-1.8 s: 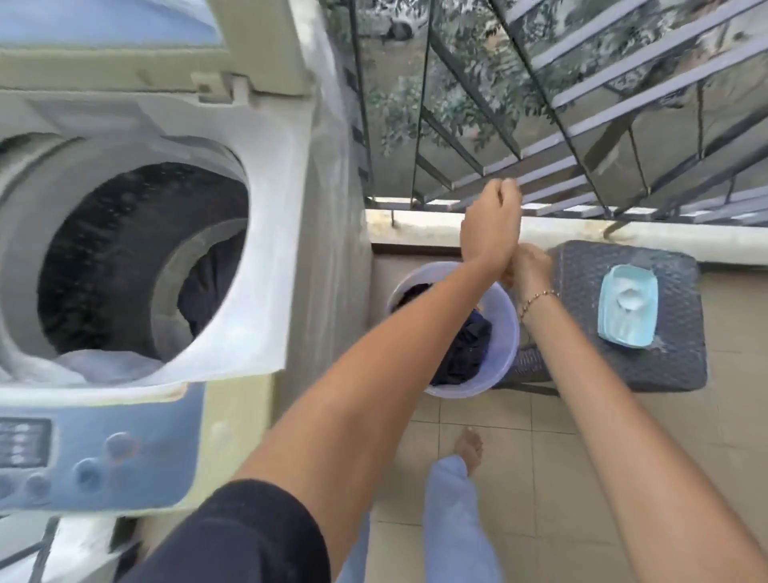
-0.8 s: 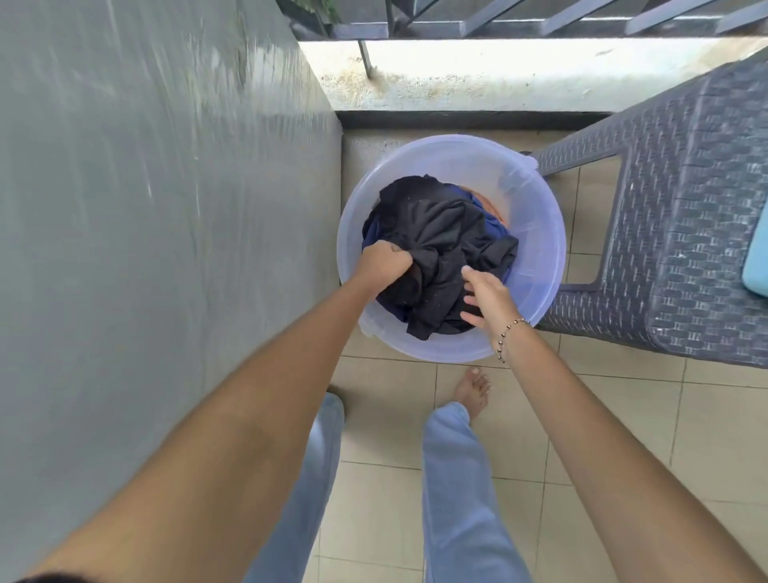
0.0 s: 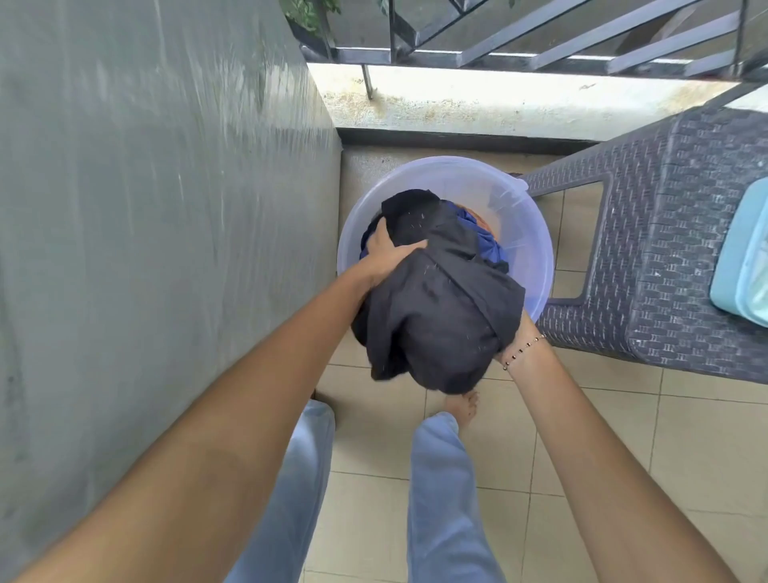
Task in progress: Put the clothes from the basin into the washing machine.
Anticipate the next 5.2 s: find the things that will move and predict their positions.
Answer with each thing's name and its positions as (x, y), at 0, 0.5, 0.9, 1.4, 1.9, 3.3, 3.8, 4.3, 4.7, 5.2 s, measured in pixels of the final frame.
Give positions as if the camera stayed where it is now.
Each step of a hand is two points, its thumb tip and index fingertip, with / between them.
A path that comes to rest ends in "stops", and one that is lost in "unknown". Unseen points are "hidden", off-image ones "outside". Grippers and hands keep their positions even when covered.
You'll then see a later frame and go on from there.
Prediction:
black garment: (438, 301) (416, 326) (480, 246) (441, 260) outside hidden hidden outside outside outside
left hand: (443, 240)/(395, 227) (416, 246)/(426, 267) (373, 213)/(390, 229) (407, 236)/(419, 252) outside unknown
right hand: (490, 281)/(471, 285) (439, 273)/(433, 270) (512, 230)/(537, 231) (466, 228)/(481, 230) outside unknown

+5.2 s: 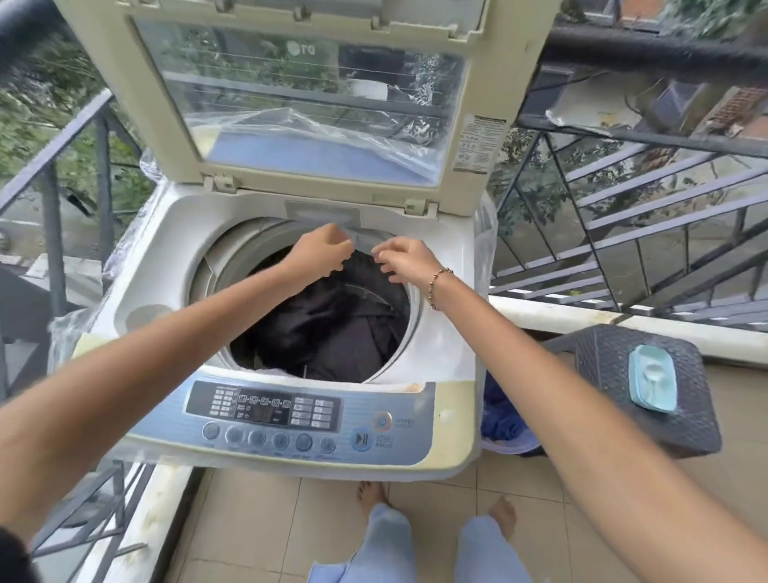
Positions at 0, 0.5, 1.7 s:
blue garment: (502, 415) (502, 415) (492, 388)
left hand: (352, 242)/(350, 243) (557, 238)/(556, 245) (470, 394)/(461, 392)
right hand: (382, 256)/(371, 256) (561, 267)/(554, 264) (509, 410)/(505, 411)

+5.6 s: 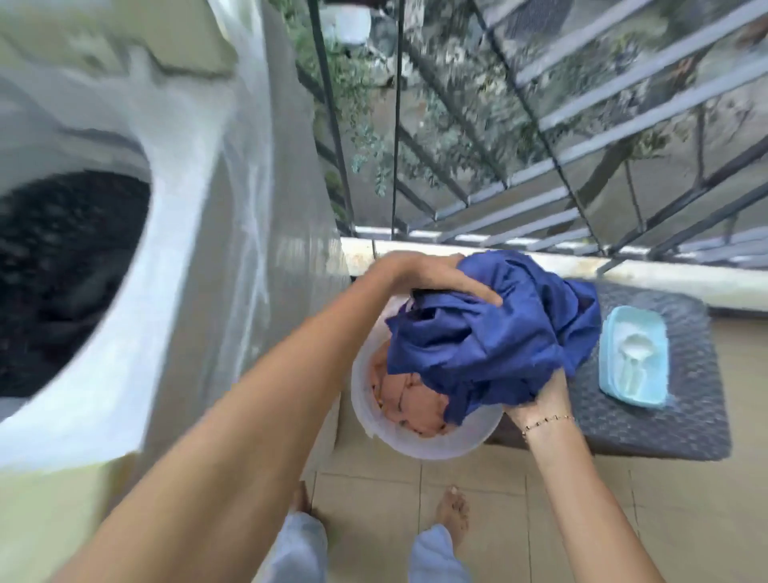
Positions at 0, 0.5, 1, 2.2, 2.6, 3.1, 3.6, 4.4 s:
blue garment: (494, 331) (385, 178) outside outside (49, 297) (49, 297) hidden hidden
salmon-pink garment: (410, 394) (410, 394) (410, 394) (410, 394) (410, 394) (410, 394) (410, 394) (425, 372)
left hand: (503, 307)/(496, 292) (258, 18)/outside unknown
right hand: (532, 340)/(511, 333) (481, 101)/(438, 153) outside outside outside (398, 198)/(380, 193) (500, 332)/(497, 337) (439, 392)/(436, 397)

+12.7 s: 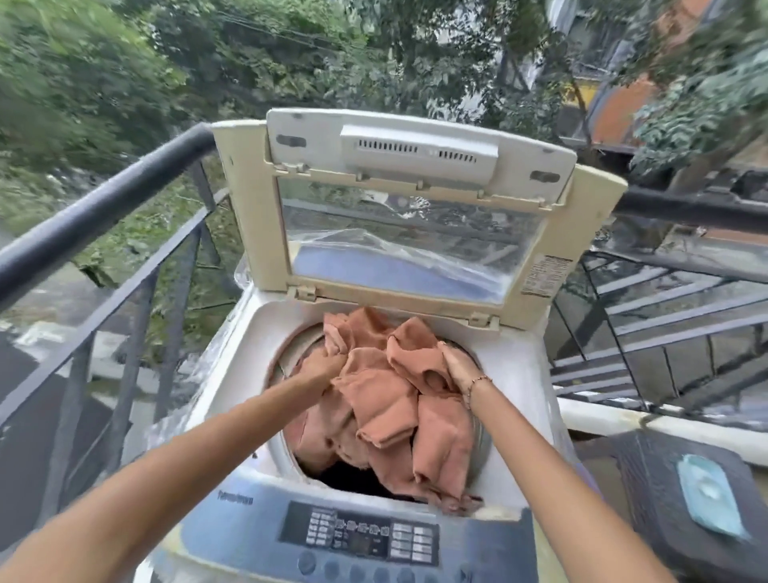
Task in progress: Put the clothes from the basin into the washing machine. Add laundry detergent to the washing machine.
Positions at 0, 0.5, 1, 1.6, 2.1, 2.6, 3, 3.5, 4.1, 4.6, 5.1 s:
salmon-pink garment: (384, 403) (377, 420) stops
left hand: (350, 352)/(344, 358) (350, 327)/(353, 333) (365, 312)/(360, 328) (366, 310)/(364, 319) (363, 311)/(365, 319) (360, 330)/(364, 347) (359, 330)/(358, 345) (397, 349)/(403, 360) (649, 362)/(660, 373) (700, 435)/(702, 443) (698, 488)/(687, 494)
right hand: (434, 340)/(427, 346) (402, 352)/(398, 353) (405, 332)/(399, 330) (409, 313)/(406, 329) (410, 317)/(409, 330) (407, 341)/(406, 349) (407, 344)/(405, 353) (448, 355)/(450, 354) (677, 386)/(675, 389) (757, 480)/(750, 482) (730, 518)/(724, 510)

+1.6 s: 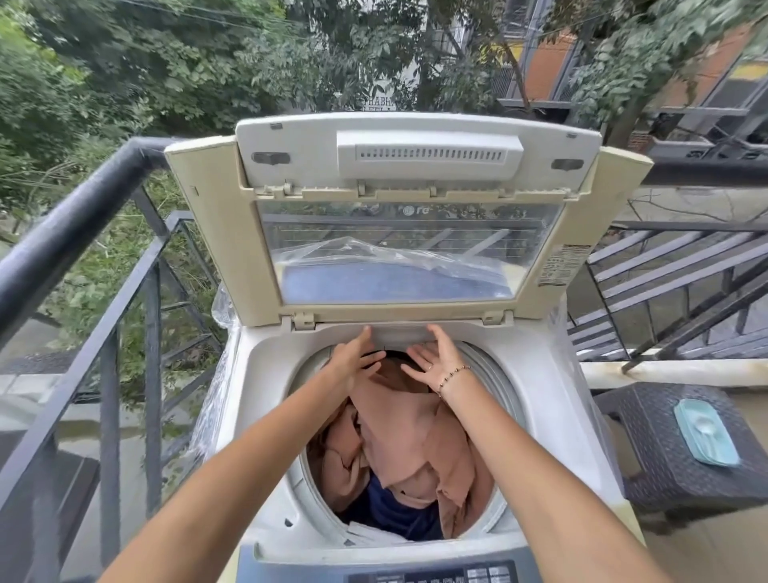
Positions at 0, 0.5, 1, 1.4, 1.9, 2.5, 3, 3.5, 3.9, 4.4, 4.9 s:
light blue detergent tub with scoop: (706, 432) (706, 432) (706, 432) (706, 432) (706, 432) (706, 432) (706, 432) (706, 432) (706, 431) (701, 406) (699, 332)
left hand: (374, 328)/(371, 338) (371, 331)/(372, 337) (373, 353)/(379, 370) (372, 354)/(370, 368) (420, 368)/(427, 379) (673, 336)/(685, 346) (703, 386)/(706, 393) (699, 430)/(689, 438) (706, 433)/(693, 435) (695, 389)/(694, 410) (701, 317)/(701, 332)
right hand: (420, 324)/(417, 339) (421, 327)/(420, 339) (424, 354)/(423, 362) (425, 359)/(422, 367) (473, 363)/(474, 362) (697, 352)/(697, 357) (756, 417)/(749, 419) (728, 451)/(722, 444) (717, 452)/(712, 448) (718, 431)/(707, 424) (713, 353)/(706, 347)

